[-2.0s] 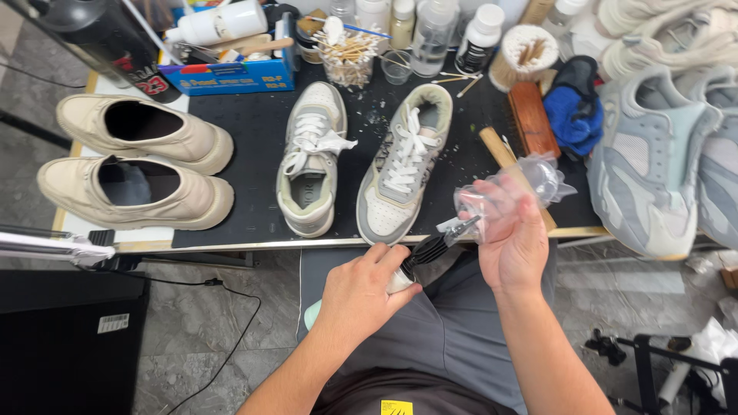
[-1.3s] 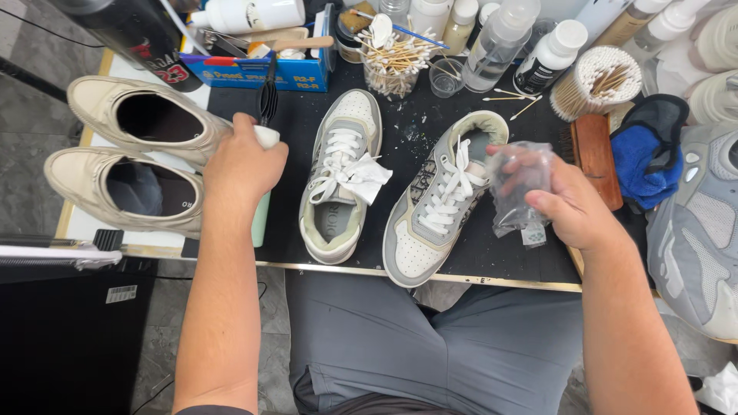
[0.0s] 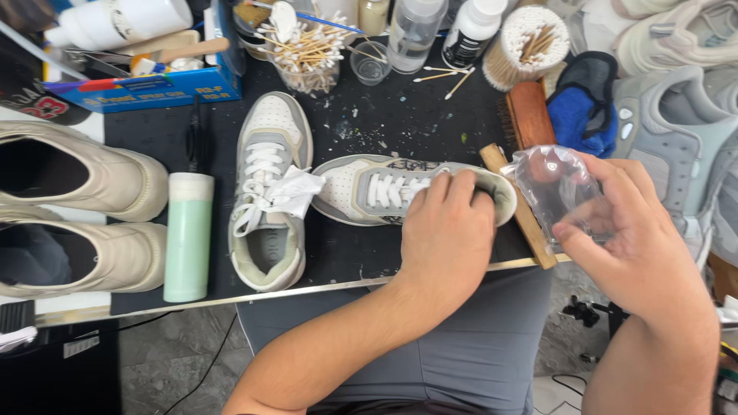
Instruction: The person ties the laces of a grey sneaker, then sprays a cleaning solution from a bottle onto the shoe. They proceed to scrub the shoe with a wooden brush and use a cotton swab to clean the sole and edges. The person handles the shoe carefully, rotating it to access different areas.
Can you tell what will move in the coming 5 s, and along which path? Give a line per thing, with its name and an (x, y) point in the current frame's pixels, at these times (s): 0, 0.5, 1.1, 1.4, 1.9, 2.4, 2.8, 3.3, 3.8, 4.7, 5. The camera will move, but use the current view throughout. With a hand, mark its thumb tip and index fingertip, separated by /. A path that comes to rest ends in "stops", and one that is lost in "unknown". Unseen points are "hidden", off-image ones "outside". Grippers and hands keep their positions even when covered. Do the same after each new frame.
clear inflatable plastic shoe insert: (559, 196) (537, 211) (492, 204) (488, 204) hidden hidden hidden hidden hidden hidden hidden
grey and white sneaker: (409, 193) (411, 193) (407, 194) (405, 199) (405, 200) (417, 199) (417, 201) (419, 201) (415, 203) (414, 206) (422, 207)
left hand: (492, 220)/(481, 207) (458, 208)/(451, 186) (455, 205)/(443, 186) (459, 201)/(446, 199) (454, 194)/(443, 187) (432, 239)/(390, 146) (423, 242)/(377, 139) (416, 240)/(378, 139) (407, 240)/(350, 147) (401, 244)/(356, 153) (376, 240)/(338, 176)
right hand: (562, 229)/(581, 164) (539, 223)/(555, 185) (478, 205)/(500, 174) (487, 209)/(497, 172) (471, 186)/(484, 172) (464, 195)/(470, 194) (449, 199)/(461, 196) (450, 191)/(436, 185) (442, 191)/(422, 186) (442, 199)/(407, 191) (442, 197)/(411, 190)

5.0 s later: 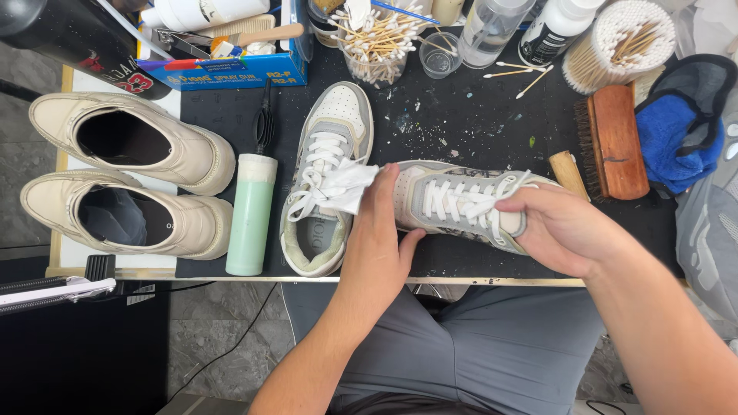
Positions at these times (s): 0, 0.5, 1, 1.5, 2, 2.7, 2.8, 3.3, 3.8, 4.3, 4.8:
grey and white sneaker: (473, 205) (479, 194) (487, 195) (470, 169) (468, 172) (459, 206) (462, 214) (469, 285) (428, 388) outside outside
grey and white sneaker with paper tag: (326, 179) (326, 179) (326, 173) (389, 214) (401, 228) (369, 217) (349, 199) (341, 191) stops
long wooden-handled brush: (568, 178) (568, 178) (568, 178) (568, 178) (568, 178) (568, 178) (568, 178) (568, 178) (568, 178) (604, 350) outside
left hand: (423, 235)/(393, 166) (408, 265)/(398, 224) (299, 225)/(280, 167) (418, 285)/(355, 218) (358, 206)/(301, 169) (372, 166)/(336, 114) (359, 150)/(335, 96) (451, 286)/(415, 183) (433, 401)/(460, 321) outside/(507, 387) outside/(549, 410)
right hand: (501, 198)/(466, 187) (542, 233)/(558, 179) (543, 245)/(566, 222) (488, 253)/(514, 232) (493, 251)/(503, 219) (471, 304)/(487, 285) (477, 316)/(493, 298) (493, 374)/(502, 353) (589, 271)/(609, 257) (611, 358)/(616, 322) outside

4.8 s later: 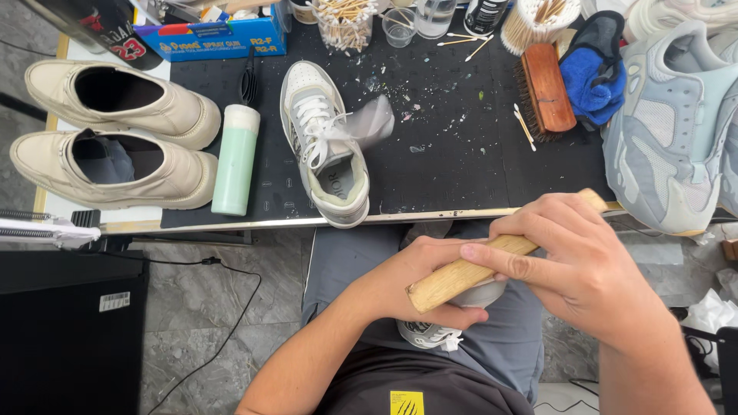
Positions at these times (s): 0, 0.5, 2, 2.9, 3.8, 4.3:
grey and white sneaker: (441, 316) (433, 298) (437, 284) (423, 290) (424, 222) (420, 218)
long wooden-handled brush: (502, 251) (519, 239) (508, 227) (529, 195) (527, 189) (527, 189)
cotton swab: (479, 47) (479, 47) (479, 47) (479, 47) (470, 50) (399, 11)
left hand: (479, 320)/(501, 255) (452, 308)/(480, 232) (450, 285)/(477, 219) (437, 249)/(453, 249) (433, 230)/(446, 174) (422, 227)/(443, 178)
right hand: (515, 267)/(481, 244) (525, 258)/(502, 232) (509, 238)/(490, 215) (511, 197)/(518, 171) (476, 60)/(472, 52) (414, 24)/(402, 12)

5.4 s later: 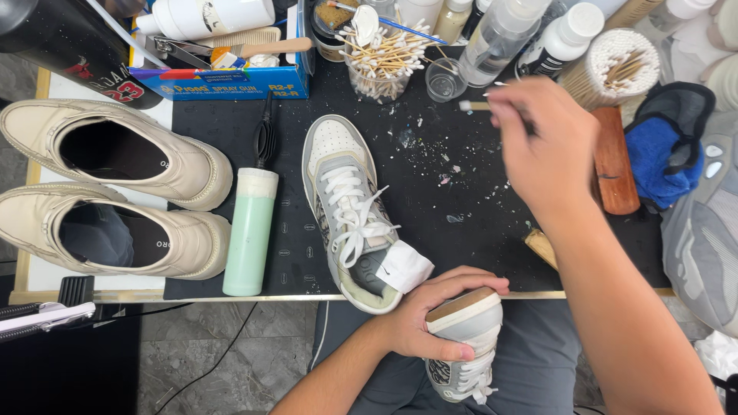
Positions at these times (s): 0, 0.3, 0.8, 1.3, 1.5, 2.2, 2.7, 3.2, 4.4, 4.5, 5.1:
grey and white sneaker: (464, 346) (490, 352) (506, 399) (503, 410) (500, 408) (504, 402) (502, 397) (506, 402) (505, 379) (504, 374) (481, 371)
cotton swab: (490, 107) (582, 381) outside outside outside outside outside outside outside outside (636, 408)
left hand: (468, 355)/(497, 286) (508, 381)/(515, 300) outside/(535, 360) outside/(537, 382) outside/(533, 380) outside/(536, 372) outside/(535, 366) outside/(542, 374) outside/(528, 346) (517, 411)/(532, 337) (485, 400)/(501, 301)
right hand: (502, 102)/(498, 97) (572, 335)/(569, 324) outside/(567, 413) outside/(561, 411) outside/(553, 410) outside outside outside outside outside/(527, 413) (595, 331)/(589, 331)

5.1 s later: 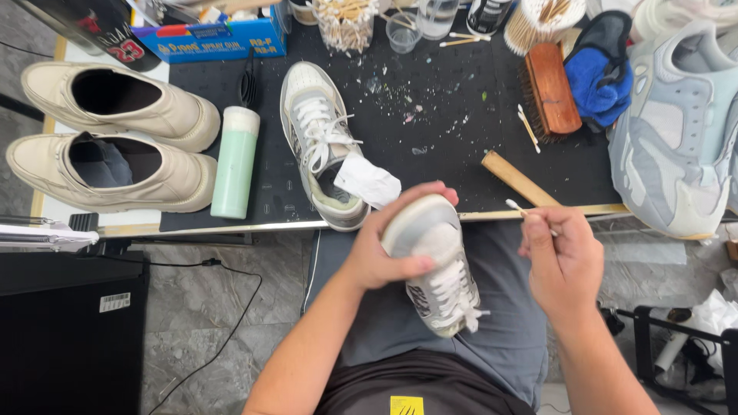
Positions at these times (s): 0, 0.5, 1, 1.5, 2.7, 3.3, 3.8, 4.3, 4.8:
grey and white sneaker: (434, 265) (431, 291) (424, 294) (433, 308) (449, 212) (436, 131) stops
grey and white sneaker with paper tag: (323, 144) (323, 144) (323, 144) (323, 144) (323, 144) (323, 144) (324, 145) (385, 246) (443, 282)
long wooden-handled brush: (532, 191) (532, 191) (532, 191) (532, 191) (532, 191) (531, 189) (538, 185) (485, 217) (514, 248)
cotton swab: (532, 218) (515, 259) (500, 279) (562, 264) (531, 212) (538, 187) (550, 189) (520, 227) (554, 254)
left hand: (429, 266)/(443, 191) (439, 256)/(446, 194) (450, 271)/(449, 217) (460, 312)/(453, 230) (440, 276)/(412, 200) (461, 172)/(425, 113) (324, 178)/(289, 121) (384, 293)/(346, 230) (447, 338)/(434, 223)
right hand: (530, 221)/(527, 226) (474, 270)/(500, 270) (458, 297)/(491, 291) (519, 277)/(536, 271) (509, 225)/(527, 229) (516, 200)/(540, 196) (527, 191)/(553, 204) (462, 235)/(493, 225) (490, 292)/(526, 254)

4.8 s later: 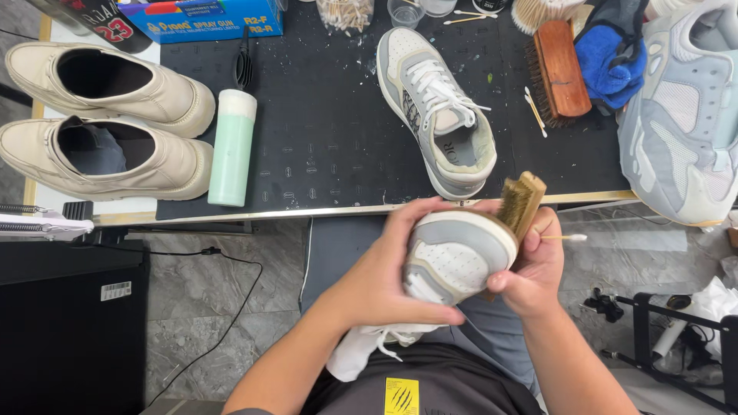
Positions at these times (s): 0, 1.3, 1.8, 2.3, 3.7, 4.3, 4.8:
grey and white sneaker with paper tag: (444, 267) (421, 251) (409, 250) (389, 261) (362, 204) (354, 204) (341, 202)
long wooden-handled brush: (515, 228) (501, 242) (487, 207) (470, 235) (439, 225) (425, 221) (425, 248)
cotton swab: (558, 237) (517, 275) (498, 245) (487, 278) (443, 254) (436, 248) (433, 288)
left hand: (447, 323)/(434, 207) (437, 265)/(408, 196) (413, 248)/(413, 181) (383, 234)/(396, 176) (341, 149)/(368, 135) (332, 151)/(366, 145) (319, 145)/(356, 142)
right hand: (492, 277)/(530, 238) (480, 259)/(514, 264) (463, 226)/(498, 232) (450, 253)/(480, 259) (418, 245)/(440, 237) (406, 242)/(426, 235) (411, 270)/(426, 261)

